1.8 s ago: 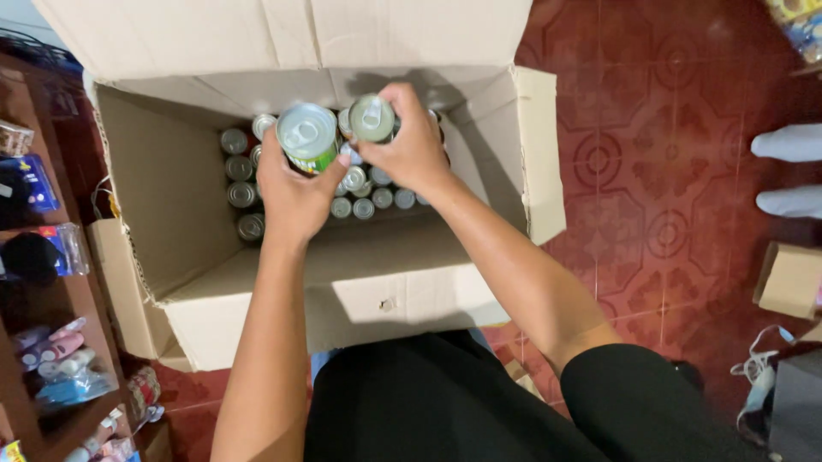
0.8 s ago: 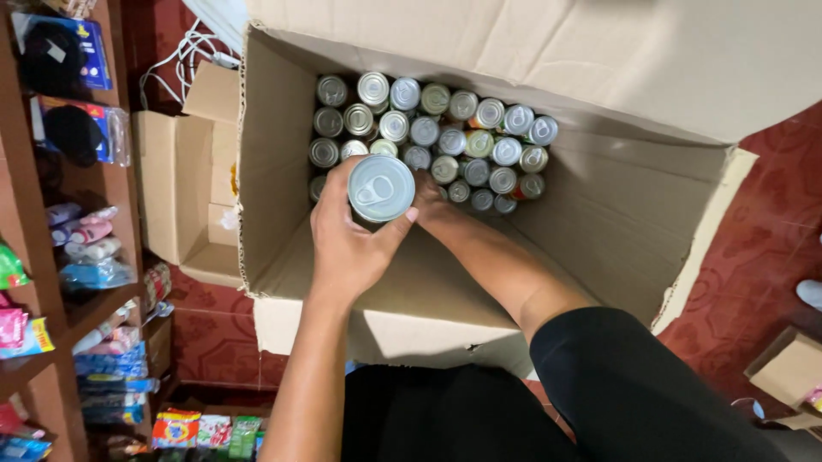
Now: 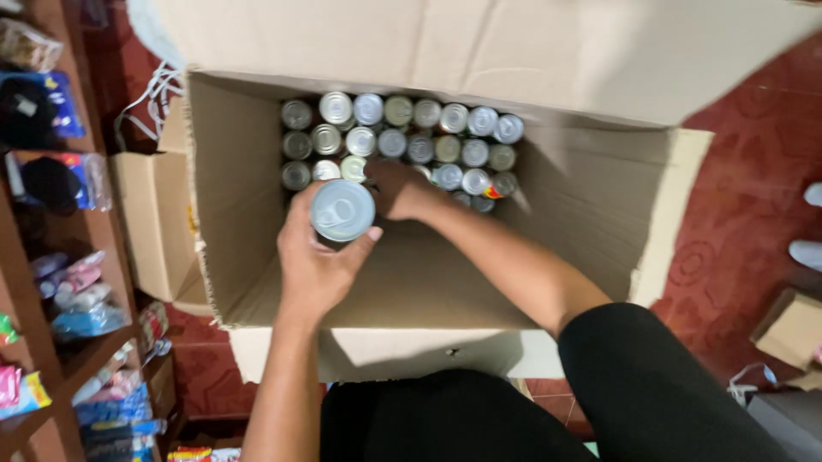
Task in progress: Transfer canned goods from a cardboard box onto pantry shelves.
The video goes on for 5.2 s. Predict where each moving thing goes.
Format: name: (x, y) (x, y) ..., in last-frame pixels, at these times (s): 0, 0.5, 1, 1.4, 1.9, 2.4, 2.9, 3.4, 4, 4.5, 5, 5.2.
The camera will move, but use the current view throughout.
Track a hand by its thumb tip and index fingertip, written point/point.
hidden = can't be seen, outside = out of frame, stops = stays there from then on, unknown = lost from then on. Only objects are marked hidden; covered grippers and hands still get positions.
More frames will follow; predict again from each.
green can with silver pull-tab lid: (342, 213) (401, 222) hidden hidden hidden (355, 224) hidden hidden hidden hidden hidden hidden
left hand: (376, 231)/(334, 186) (411, 246)/(396, 188) (346, 248)/(339, 205) (307, 260)/(295, 224) (317, 269)/(307, 234) (335, 280)/(327, 244) (347, 359)/(334, 318) outside unknown
right hand: (375, 204)/(370, 179) (398, 264)/(388, 186) (384, 235)/(367, 197) (356, 214)/(342, 200) (349, 212)/(350, 195) (377, 238)/(355, 207) (418, 280)/(430, 248) (323, 352)/(348, 329) unknown

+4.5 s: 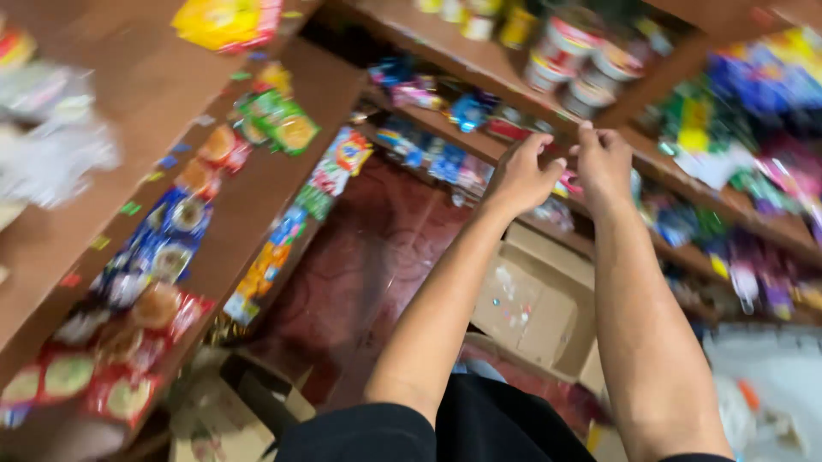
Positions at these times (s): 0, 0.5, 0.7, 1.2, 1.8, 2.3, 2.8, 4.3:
left hand: (566, 162)/(553, 136) (408, 50)/(388, 33) (359, 4)/outside outside outside outside outside outside
right hand: (589, 124)/(583, 139) (406, 13)/(409, 32) outside outside outside outside outside outside

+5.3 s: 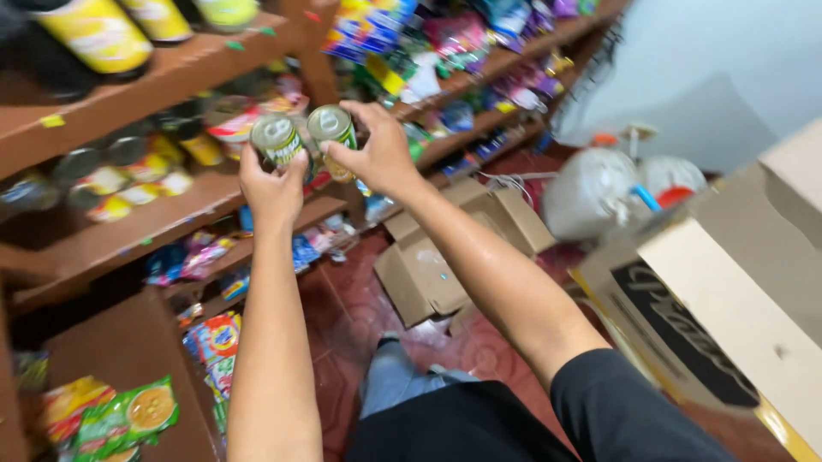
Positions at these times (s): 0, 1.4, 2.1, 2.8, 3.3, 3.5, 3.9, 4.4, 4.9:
green Fresca can: (279, 142) (679, 90) (747, 150) (723, 235) (717, 245) (733, 237) (742, 235) stops
green Fresca can: (335, 139) (745, 101) outside (786, 254) (713, 300) (703, 298) (687, 299) (713, 284) (745, 265)
left hand: (302, 156)/(273, 132) (677, 118)/(679, 83) (740, 176)/(754, 140) (720, 254)/(732, 226) (716, 264)/(725, 239) (728, 255)/(741, 229) (736, 248)/(751, 223) (737, 246)/(756, 221) (734, 253)/(753, 227)
right hand: (327, 152)/(342, 108) (713, 110)/(763, 93) (785, 173)/outside (745, 260)/(789, 263) (688, 314)/(715, 301) (686, 315)/(703, 296) (682, 307)/(683, 298) (681, 303)/(682, 299) (691, 306)/(709, 288)

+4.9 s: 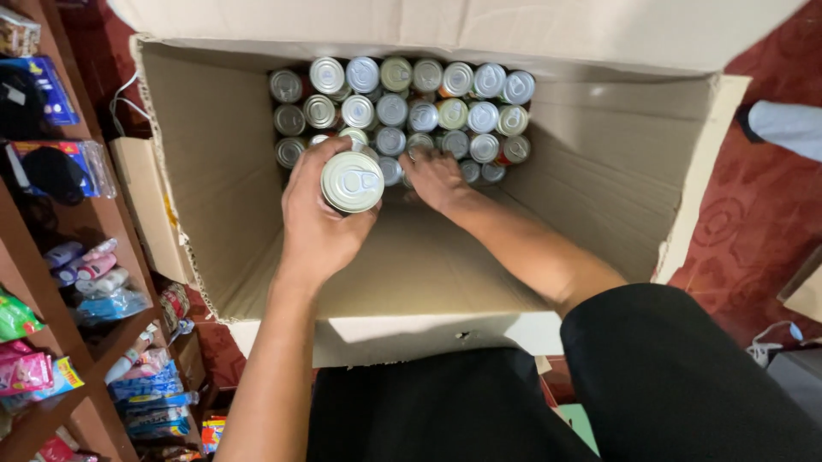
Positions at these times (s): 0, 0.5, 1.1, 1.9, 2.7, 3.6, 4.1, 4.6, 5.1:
green Fresca can: (352, 184) (382, 185) (419, 198) (419, 184) hidden hidden hidden hidden hidden
left hand: (371, 199)/(345, 144) (390, 209)/(376, 149) (412, 225)/(408, 157) (394, 221)/(386, 173) (392, 220)/(382, 180) (332, 382)/(284, 327) outside unknown
right hand: (413, 196)/(405, 155) (413, 219)/(400, 146) (415, 221)/(423, 164) (424, 211)/(427, 168) (421, 188)/(419, 173) (377, 260)/(386, 273) outside unknown

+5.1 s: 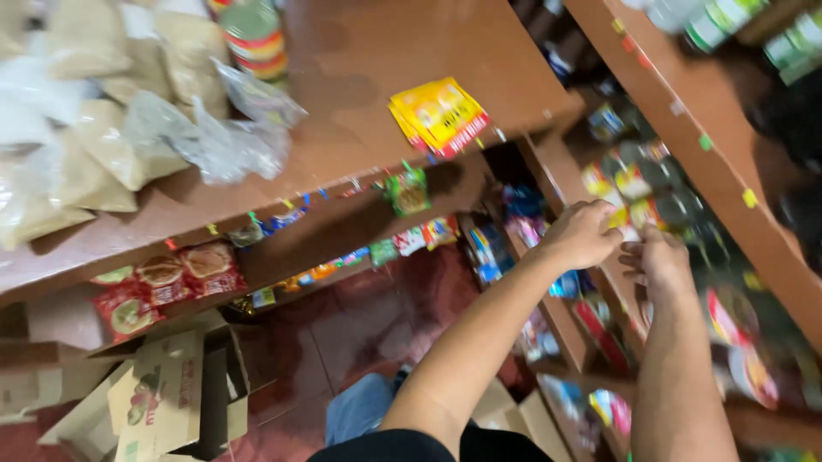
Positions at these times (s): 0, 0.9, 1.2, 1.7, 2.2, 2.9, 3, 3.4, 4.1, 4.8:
green Fresca can: hidden outside outside outside outside outside outside outside (563, 57) (746, 364)
green Fresca can: hidden outside outside outside outside outside outside outside (593, 81) (782, 391)
left hand: (622, 228)/(611, 208) (463, 11)/(454, 0) (452, 6)/outside (443, 8)/outside (444, 6)/outside (446, 10)/(426, 0) (447, 10)/(427, 1) (458, 24)/(440, 8) (557, 107)/(555, 83) (697, 373)/(726, 339)
right hand: (649, 220)/(636, 230) outside/(482, 1) outside outside outside outside outside outside (579, 90)/(622, 69) (751, 376)/outside

